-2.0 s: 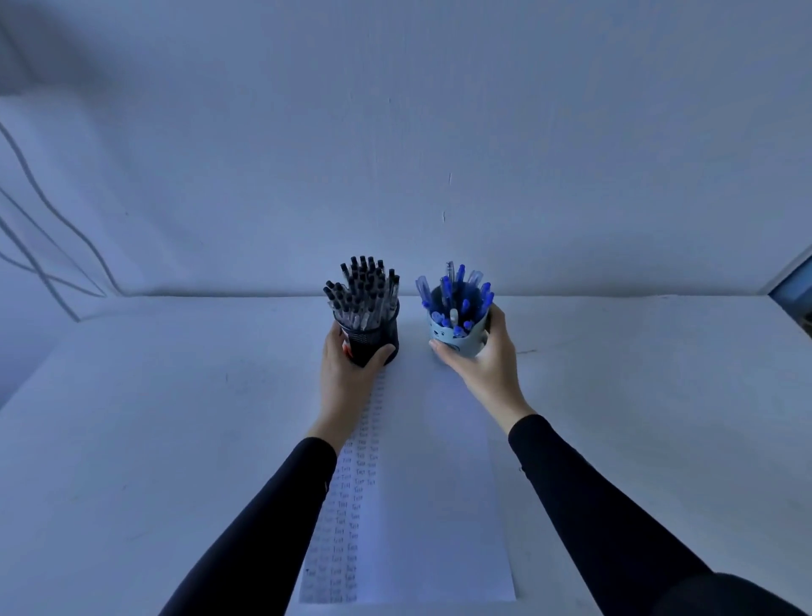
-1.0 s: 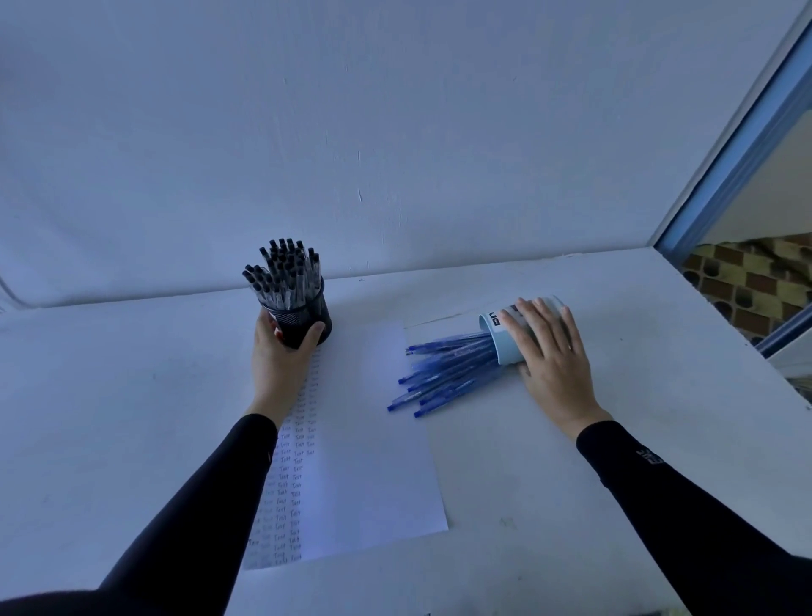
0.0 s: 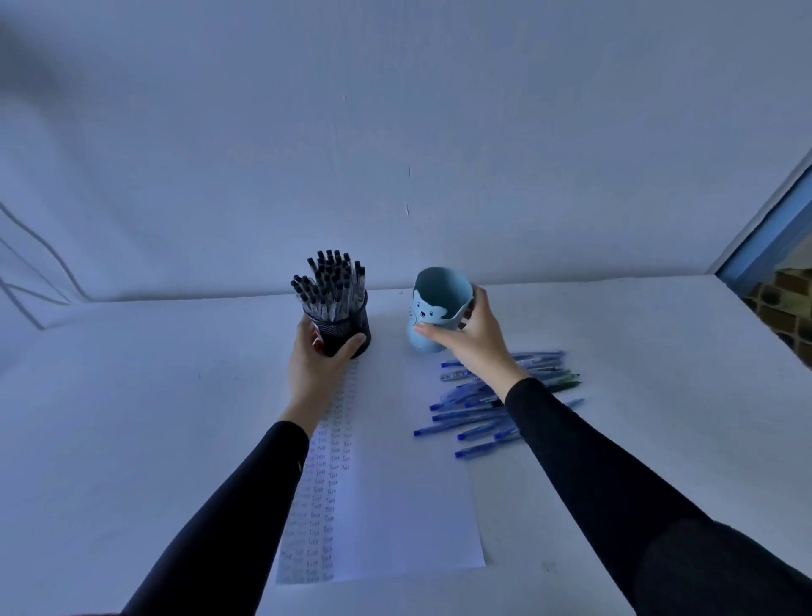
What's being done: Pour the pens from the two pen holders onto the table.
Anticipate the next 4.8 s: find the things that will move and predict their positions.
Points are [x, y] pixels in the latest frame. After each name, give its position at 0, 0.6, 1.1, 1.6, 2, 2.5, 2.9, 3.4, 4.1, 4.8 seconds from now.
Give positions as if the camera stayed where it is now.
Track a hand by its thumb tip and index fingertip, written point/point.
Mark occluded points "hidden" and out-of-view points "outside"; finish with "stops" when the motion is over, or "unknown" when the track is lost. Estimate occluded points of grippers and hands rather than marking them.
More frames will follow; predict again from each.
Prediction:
black mesh pen holder: [341, 330] [289, 334] [180, 374] [174, 366] [164, 369] [158, 361] [134, 375] [128, 375] [76, 384] [160, 293]
bunch of black pens: [331, 286] [282, 295] [226, 379] [224, 385] [216, 386] [218, 394] [196, 410] [193, 427] [173, 437] [167, 436]
left hand: [360, 340]/[329, 315] [313, 346]/[273, 313] [191, 394]/[196, 341] [171, 385]/[184, 338] [168, 386]/[174, 338] [149, 373]/[169, 331] [124, 389]/[146, 346] [105, 392]/[139, 343] [37, 412]/[93, 354] [172, 336]/[129, 265]
right hand: [420, 330]/[452, 289] [406, 333]/[438, 291] [405, 332]/[436, 292] [395, 341]/[454, 291] [379, 414]/[392, 382] [393, 412]/[400, 388] [394, 413]/[400, 391] stops

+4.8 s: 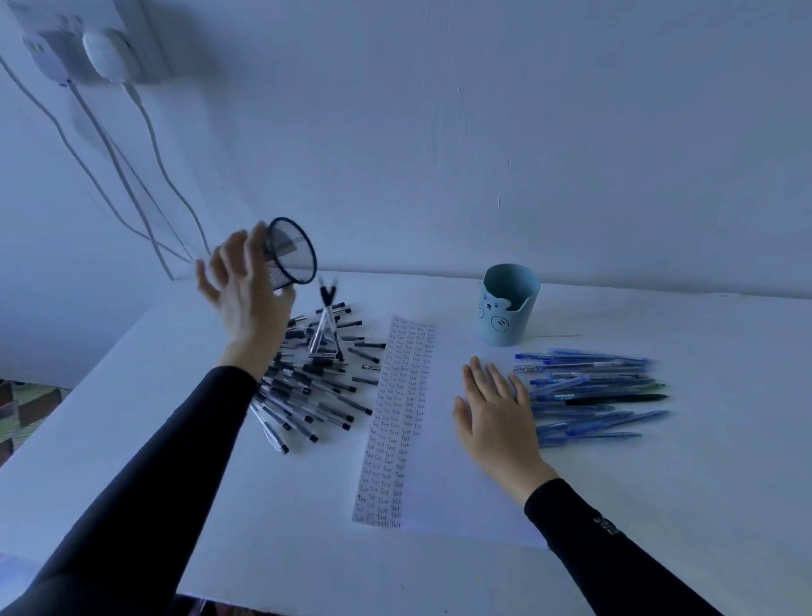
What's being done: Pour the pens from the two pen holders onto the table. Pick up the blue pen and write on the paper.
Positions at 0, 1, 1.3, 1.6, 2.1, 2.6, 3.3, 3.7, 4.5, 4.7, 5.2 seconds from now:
black mesh pen holder: [279, 255] [431, 284] stops
black grip pen: hidden [409, 351] [404, 354] [313, 322] hidden hidden hidden hidden hidden hidden hidden
left hand: [281, 295]/[258, 229] [449, 313]/[402, 282] [409, 359]/[403, 351] [323, 310]/[290, 296] [374, 324]/[374, 321] [334, 333]/[305, 302] [357, 319]/[350, 293] [344, 333]/[332, 318] [419, 355]/[418, 326] [431, 381]/[429, 350] [425, 399]/[426, 365]
right hand: [464, 399]/[473, 378] [463, 401]/[472, 380] [463, 401]/[470, 379] [464, 402]/[471, 380] [464, 401]/[471, 380] [464, 403]/[467, 379] [475, 409]/[472, 384] [477, 409]/[473, 384] [557, 420]/[526, 395] [571, 453]/[552, 435] [578, 452]/[576, 441]

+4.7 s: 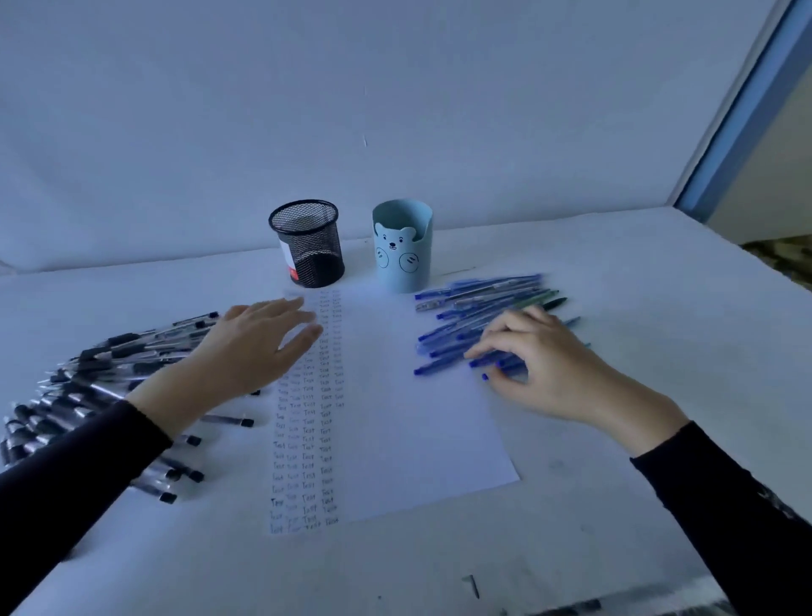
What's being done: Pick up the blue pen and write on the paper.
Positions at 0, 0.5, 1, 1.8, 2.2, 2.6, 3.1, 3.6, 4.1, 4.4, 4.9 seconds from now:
sheet of paper with writing: [381, 396] [381, 396] [374, 361] [386, 396] [401, 394] [401, 394] [401, 394] [380, 402] [374, 415] stops
blue ballpoint pen: [507, 354] [499, 367] [455, 366] [374, 363] [377, 326] [380, 346] [387, 335] [394, 343] [393, 346] [394, 346] [389, 351]
left hand: [318, 328]/[318, 309] [318, 357]/[316, 325] [315, 374]/[313, 338] [311, 395]/[314, 328] [306, 401]/[313, 328] [317, 394]/[314, 328] [313, 393]/[314, 332] [323, 406]/[310, 342] [320, 348]/[323, 323] [311, 350]/[311, 315] [310, 350]/[309, 314]
right hand: [489, 366]/[467, 357] [496, 367]/[492, 358] [310, 345]/[337, 335] [345, 355]/[341, 333] [372, 292]/[336, 321] [326, 374]/[335, 376] [321, 351]/[354, 373] [343, 361]/[377, 383] [341, 365]/[372, 384] [347, 365]/[378, 387] [342, 371]/[373, 392]

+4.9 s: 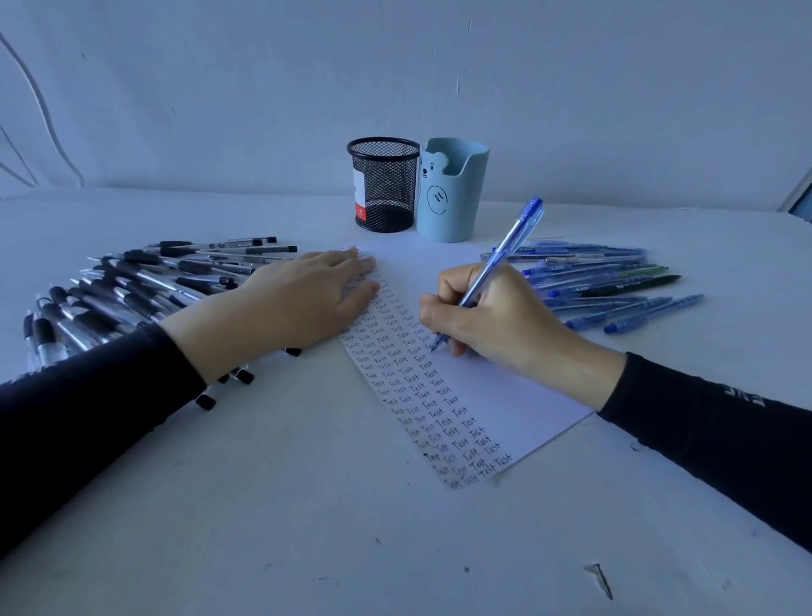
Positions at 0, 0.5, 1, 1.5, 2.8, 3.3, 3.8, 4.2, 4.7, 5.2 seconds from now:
blue ballpoint pen: [488, 272] [487, 273] [487, 272] [489, 270] [484, 242] [414, 324] [442, 344] [359, 180] [215, 216] [215, 216]
blue ballpoint pen: hidden hidden hidden hidden hidden hidden [557, 314] [546, 312] [503, 285] [557, 226]
left hand: [378, 280]/[378, 249] [377, 279]/[379, 249] [378, 281]/[378, 251] [374, 305]/[376, 258] [373, 304]/[377, 257] [374, 307]/[375, 259] [422, 331]/[426, 313] [350, 198]/[343, 202] [217, 224]/[197, 232] [323, 228]/[314, 237]
right hand: [419, 300]/[455, 326] [416, 302]/[457, 325] [418, 308]/[461, 326] [422, 306]/[460, 325] [460, 206]/[446, 240] [414, 322]/[395, 320] [526, 304]/[518, 291] [519, 319]/[515, 310] [476, 287]/[460, 289] [510, 199]/[459, 206]

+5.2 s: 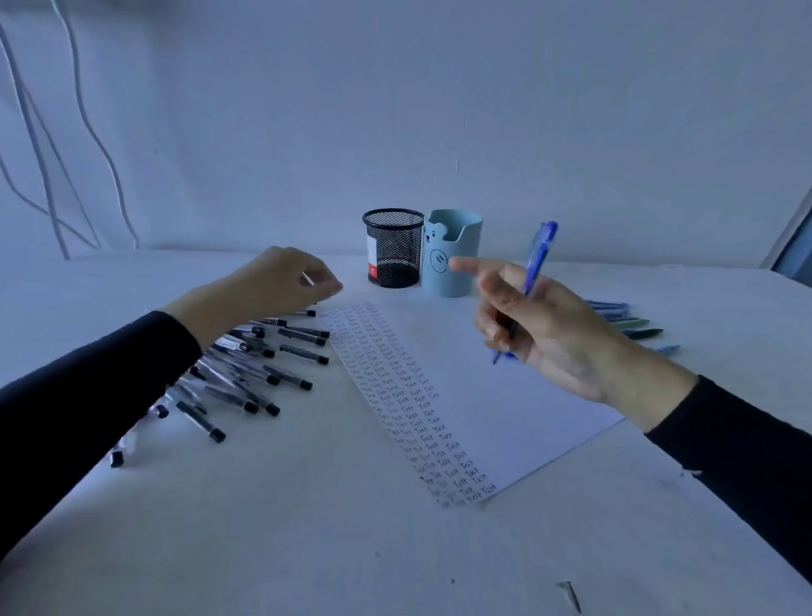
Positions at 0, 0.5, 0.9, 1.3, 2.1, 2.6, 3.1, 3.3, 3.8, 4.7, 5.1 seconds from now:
blue ballpoint pen: [525, 290] [489, 343] [483, 333] [479, 338] [482, 333] [480, 334] [506, 307] [481, 309] [418, 380] [431, 363] [278, 245]
blue ballpoint pen: hidden hidden hidden hidden hidden hidden hidden hidden hidden [529, 333] [511, 304]
left hand: [340, 286]/[332, 292] [380, 353]/[380, 330] [379, 353]/[380, 331] [377, 355]/[379, 330] [378, 355]/[381, 330] [377, 355]/[379, 330] [377, 355]/[380, 331] [377, 352]/[380, 330] [377, 356]/[380, 332] [404, 368]/[413, 355] [278, 245]/[273, 252]
right hand: [486, 270]/[450, 272] [435, 351]/[421, 368] [423, 354]/[455, 384] [417, 358]/[452, 387] [428, 364]/[460, 388] [428, 364]/[462, 386] [447, 313]/[467, 363] [466, 282]/[452, 301] [418, 384]/[399, 363] [501, 322]/[500, 323] [486, 300]/[481, 301]

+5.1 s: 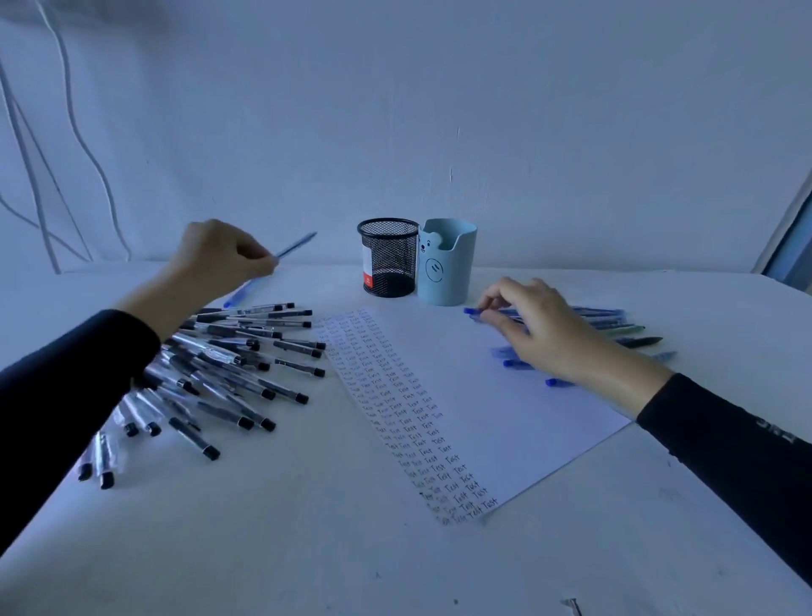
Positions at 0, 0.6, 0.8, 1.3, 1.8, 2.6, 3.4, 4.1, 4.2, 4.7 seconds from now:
blue ballpoint pen: [273, 258] [264, 276] [255, 288] stops
blue ballpoint pen: [507, 312] [496, 327] [499, 313] [479, 323] [496, 342] [483, 348] [485, 346] [485, 344] [488, 343] [503, 312]
left hand: [273, 257]/[267, 264] [259, 295]/[248, 294] [256, 296]/[252, 295] [271, 278]/[256, 288] [360, 358]/[357, 337] stops
right hand: [482, 309]/[478, 310] [460, 327]/[472, 319] [447, 328]/[451, 307] [468, 297]/[435, 332] [419, 368]/[456, 395] [421, 376]/[460, 403] [425, 384]/[460, 402] [428, 382]/[466, 401] [430, 379]/[464, 398] [439, 321]/[475, 381]

